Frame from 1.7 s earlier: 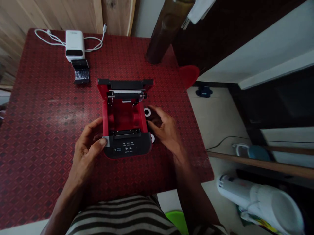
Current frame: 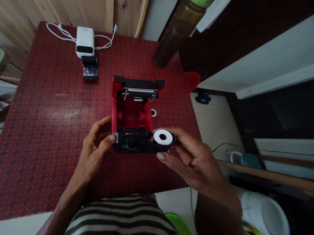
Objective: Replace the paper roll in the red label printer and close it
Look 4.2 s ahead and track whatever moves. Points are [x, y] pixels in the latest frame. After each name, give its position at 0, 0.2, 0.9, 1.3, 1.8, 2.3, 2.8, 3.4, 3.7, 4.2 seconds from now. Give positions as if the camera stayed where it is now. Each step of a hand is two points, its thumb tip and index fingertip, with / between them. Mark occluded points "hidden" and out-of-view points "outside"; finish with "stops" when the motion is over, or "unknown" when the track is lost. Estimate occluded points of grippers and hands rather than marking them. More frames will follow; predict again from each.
black paper roll with white core: [163, 138] [139, 124] [129, 118] [130, 118] [128, 118] [130, 117] [135, 123] hidden hidden hidden
left hand: [116, 132]/[113, 118] [116, 131]/[114, 119] [116, 131]/[113, 119] [116, 132]/[113, 119] [115, 132]/[113, 119] [110, 120]/[105, 107] [120, 87]/[126, 100] [121, 124]/[115, 109] [122, 124]/[116, 109] [118, 132]/[113, 115]
right hand: [155, 152]/[152, 135] [146, 131]/[136, 120] [138, 120]/[129, 119] [134, 115]/[128, 116] [132, 125]/[123, 131] [136, 124]/[134, 130] [145, 135]/[134, 137] [136, 137]/[133, 137] [134, 138]/[133, 138] [145, 147]/[163, 125]

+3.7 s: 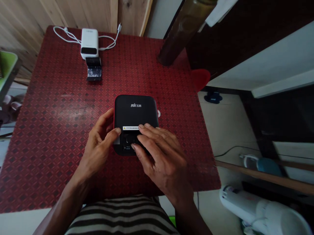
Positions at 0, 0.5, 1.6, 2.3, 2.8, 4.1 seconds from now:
black paper roll with white core: hidden hidden [134, 120] [134, 120] [129, 123] [160, 143]
left hand: [124, 126]/[118, 110] [120, 133]/[116, 116] [119, 132]/[117, 115] [119, 139]/[115, 119] stops
right hand: [135, 140]/[135, 139] [148, 149]/[166, 128] [138, 152]/[154, 129] [146, 160]/[155, 131] [131, 125]/[127, 128] [157, 147]/[156, 141]

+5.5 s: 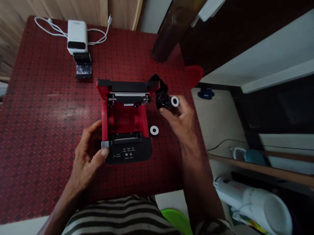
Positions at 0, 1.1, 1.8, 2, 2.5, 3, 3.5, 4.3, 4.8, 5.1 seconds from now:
black paper roll with white core: [171, 102] [154, 154] [135, 139] [131, 129] [120, 120] [120, 120] [118, 122] [123, 121] hidden hidden
left hand: [108, 144]/[103, 121] [109, 144]/[104, 122] [108, 145]/[105, 123] [108, 146]/[104, 124] [109, 145]/[104, 124] [109, 145]/[105, 124] [106, 143]/[105, 124] [100, 89]/[111, 87] [113, 130]/[105, 109] [112, 129]/[107, 110]
right hand: [158, 109]/[163, 104] [127, 163]/[132, 138] [134, 140]/[133, 127] [134, 134]/[130, 123] [125, 122]/[120, 121] [124, 118]/[119, 120] [126, 130]/[122, 138] [133, 134]/[125, 138] [138, 144]/[131, 144] [134, 145]/[128, 145]

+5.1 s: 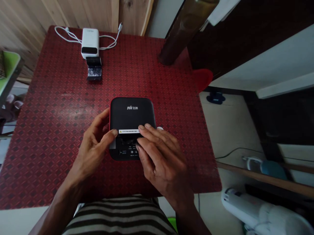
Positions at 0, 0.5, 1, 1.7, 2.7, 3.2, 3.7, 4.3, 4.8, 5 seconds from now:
black paper roll with white core: hidden hidden hidden hidden [125, 121] [125, 117] [209, 105] [161, 110] stops
left hand: [120, 126]/[116, 108] [115, 131]/[113, 113] [116, 140]/[113, 115] [117, 137]/[113, 114] [111, 135]/[111, 118] stops
right hand: [140, 142]/[135, 142] [148, 149]/[153, 131] [145, 158]/[153, 136] [143, 157]/[151, 135] [135, 120]/[126, 123] [130, 118]/[125, 119] [194, 108]/[208, 99] [155, 115]/[158, 109] [157, 139]/[160, 128] [154, 134]/[156, 128]

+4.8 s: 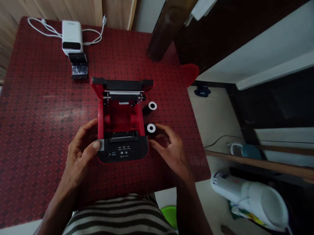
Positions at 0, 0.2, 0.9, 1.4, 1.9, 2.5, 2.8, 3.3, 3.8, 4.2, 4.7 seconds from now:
black paper roll with white core: [151, 129] [150, 130] [150, 144] [122, 124] [116, 121] [115, 122] [113, 122] [110, 123] [117, 127] hidden hidden
right hand: [149, 136]/[151, 126] [146, 132]/[147, 126] [141, 155]/[142, 137] [123, 129]/[120, 120] [120, 121]/[118, 124] [122, 126]/[113, 127] [122, 129]/[115, 133] [123, 121]/[118, 131] [125, 142]/[119, 149] [126, 145]/[118, 148] [124, 143]/[118, 144]

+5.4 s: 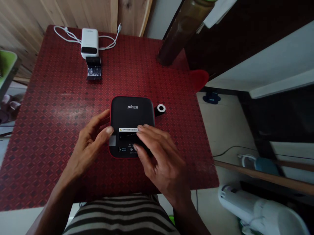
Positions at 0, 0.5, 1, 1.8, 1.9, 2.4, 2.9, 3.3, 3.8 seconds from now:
black paper roll with white core: hidden hidden hidden [127, 114] [127, 115] [128, 119] [132, 118] [193, 136] [208, 140]
left hand: [116, 126]/[114, 111] [117, 136]/[113, 113] [117, 135]/[113, 113] [116, 136]/[112, 114] [116, 137]/[112, 115] [116, 136]/[113, 117] stops
right hand: [138, 143]/[134, 136] [151, 144]/[151, 132] [152, 143]/[154, 127] [138, 119]/[127, 115] [134, 117]/[125, 114] [131, 122]/[125, 122] [134, 119]/[131, 118] [184, 139]/[188, 130] [196, 141]/[203, 136]

